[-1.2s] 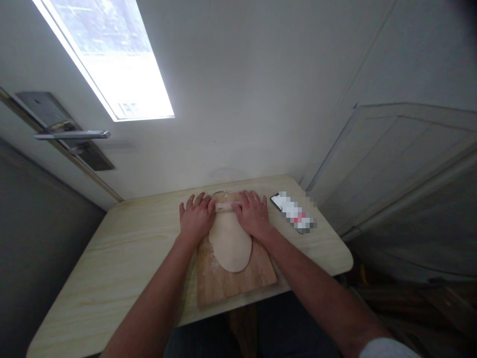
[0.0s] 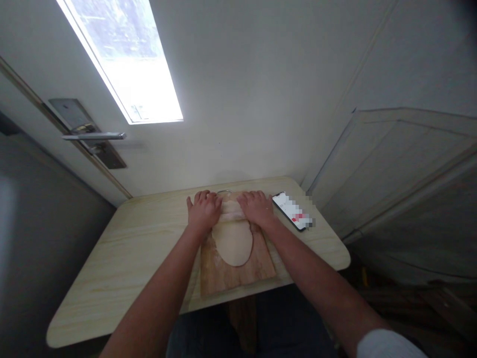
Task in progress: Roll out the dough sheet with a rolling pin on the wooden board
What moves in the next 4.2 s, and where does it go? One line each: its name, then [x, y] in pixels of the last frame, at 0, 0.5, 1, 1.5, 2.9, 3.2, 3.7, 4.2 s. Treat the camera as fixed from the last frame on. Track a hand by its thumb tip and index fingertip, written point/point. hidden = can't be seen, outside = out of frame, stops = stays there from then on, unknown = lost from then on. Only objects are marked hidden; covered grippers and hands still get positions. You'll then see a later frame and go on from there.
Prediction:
wooden rolling pin: [231, 217] [232, 218] [233, 228] [236, 238] [229, 213] [229, 215] [233, 224] [230, 225]
left hand: [220, 200]/[217, 197] [222, 201]/[219, 194] [224, 219]/[218, 208] [226, 244]/[219, 225] [220, 195]/[218, 194] [220, 199]/[218, 195] [222, 214]/[217, 204] [220, 233]/[217, 214]
right hand: [239, 199]/[243, 197] [240, 201]/[245, 191] [242, 218]/[247, 207] [247, 235]/[254, 220] [232, 191]/[241, 188] [234, 195]/[242, 190] [238, 227]/[242, 210] [236, 232]/[243, 211]

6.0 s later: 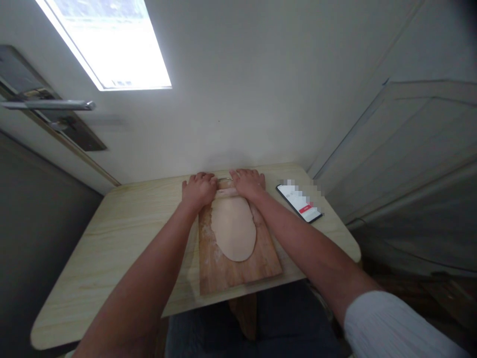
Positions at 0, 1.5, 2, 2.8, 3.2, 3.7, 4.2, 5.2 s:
wooden rolling pin: [227, 193] [229, 211] [228, 200] [226, 195] [227, 201] [232, 213] [234, 225] [229, 217]
left hand: [215, 182]/[215, 180] [221, 215]/[212, 197] [220, 191]/[215, 182] [219, 183]/[217, 177] [220, 192]/[217, 184] [222, 222]/[219, 205] [223, 247]/[219, 226] [213, 194]/[210, 189]
right hand: [231, 175]/[236, 175] [239, 212]/[247, 193] [234, 188]/[241, 177] [232, 179]/[240, 174] [234, 190]/[241, 182] [240, 222]/[247, 201] [250, 224]/[252, 217] [237, 196]/[247, 182]

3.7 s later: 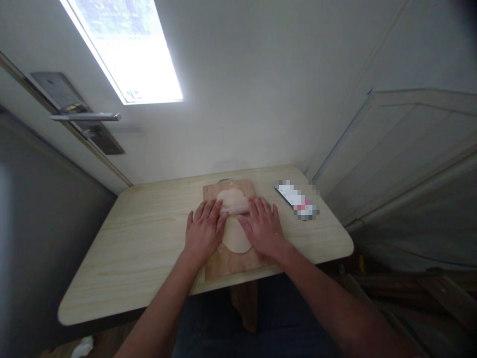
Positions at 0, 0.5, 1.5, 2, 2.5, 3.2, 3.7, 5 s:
wooden rolling pin: [234, 209] [236, 219] [231, 213] [232, 219] [235, 224] [237, 234] [240, 244] [234, 229]
left hand: [225, 216]/[222, 202] [226, 238]/[222, 220] [217, 192]/[214, 188] [220, 199]/[216, 189] [222, 208]/[217, 195] [225, 228]/[218, 210] [226, 251]/[219, 227] [224, 218]/[218, 205]
right hand: [241, 217]/[247, 199] [249, 218]/[252, 213] [239, 194]/[247, 182] [243, 201]/[251, 190] [245, 209]/[252, 197] [249, 231]/[257, 211] [252, 261]/[261, 231] [242, 224]/[252, 205]

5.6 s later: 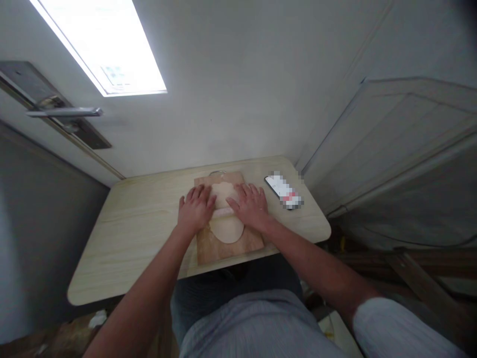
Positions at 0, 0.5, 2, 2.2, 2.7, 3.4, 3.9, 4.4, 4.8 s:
wooden rolling pin: [223, 212] [221, 205] [231, 225] [230, 224] [228, 218] [227, 210] [225, 206] stops
left hand: [213, 197]/[210, 187] [212, 185]/[208, 178] [218, 221]/[212, 207] [222, 228]/[217, 210] [222, 215]/[216, 199] [219, 201]/[214, 190] [218, 193]/[215, 186] [214, 183]/[211, 178] [215, 186]/[213, 183]
right hand: [228, 199]/[236, 185] [224, 189]/[231, 176] [239, 230]/[244, 211] [237, 229]/[244, 208] [234, 215]/[240, 197] [230, 200]/[236, 187] [228, 192]/[232, 180] [224, 183]/[231, 173] [227, 186]/[234, 177]

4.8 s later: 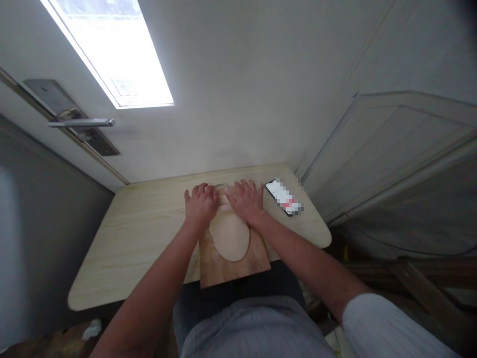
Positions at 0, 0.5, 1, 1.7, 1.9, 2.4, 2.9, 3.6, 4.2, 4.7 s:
wooden rolling pin: [224, 208] [229, 219] [225, 219] [223, 208] [223, 206] [221, 202] [220, 198] [219, 194] [223, 196] [224, 204]
left hand: [216, 192]/[214, 189] [219, 214]/[213, 202] [216, 230]/[209, 210] [214, 207]/[208, 194] [214, 204]/[208, 192] [211, 193]/[207, 186] [209, 188]/[208, 183] [209, 180]/[208, 178] [211, 187]/[210, 184] [214, 203]/[211, 194]
right hand: [227, 192]/[235, 183] [234, 224]/[239, 207] [233, 226]/[240, 206] [228, 205]/[236, 190] [227, 201]/[234, 188] [226, 191]/[231, 181] [224, 185]/[229, 177] [222, 176]/[229, 172] [231, 182]/[236, 175] [234, 197]/[239, 187]

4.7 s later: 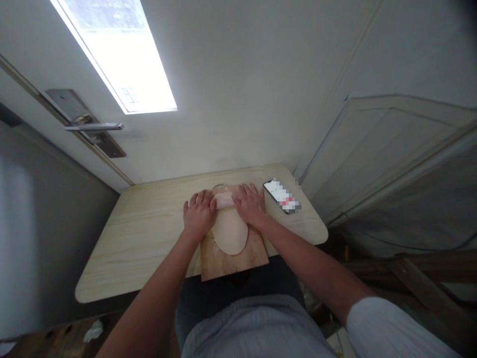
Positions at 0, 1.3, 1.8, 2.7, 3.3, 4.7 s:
wooden rolling pin: [224, 203] [226, 205] [224, 198] [224, 200] [228, 218] [223, 199]
left hand: [215, 201]/[212, 193] [217, 206]/[212, 194] [216, 190]/[212, 185] [216, 194]/[214, 188] [218, 235]/[214, 216] [218, 193]/[213, 186]
right hand: [234, 196]/[238, 187] [232, 202]/[240, 189] [229, 187]/[236, 180] [230, 191]/[237, 183] [237, 235]/[245, 212] [226, 189]/[234, 180]

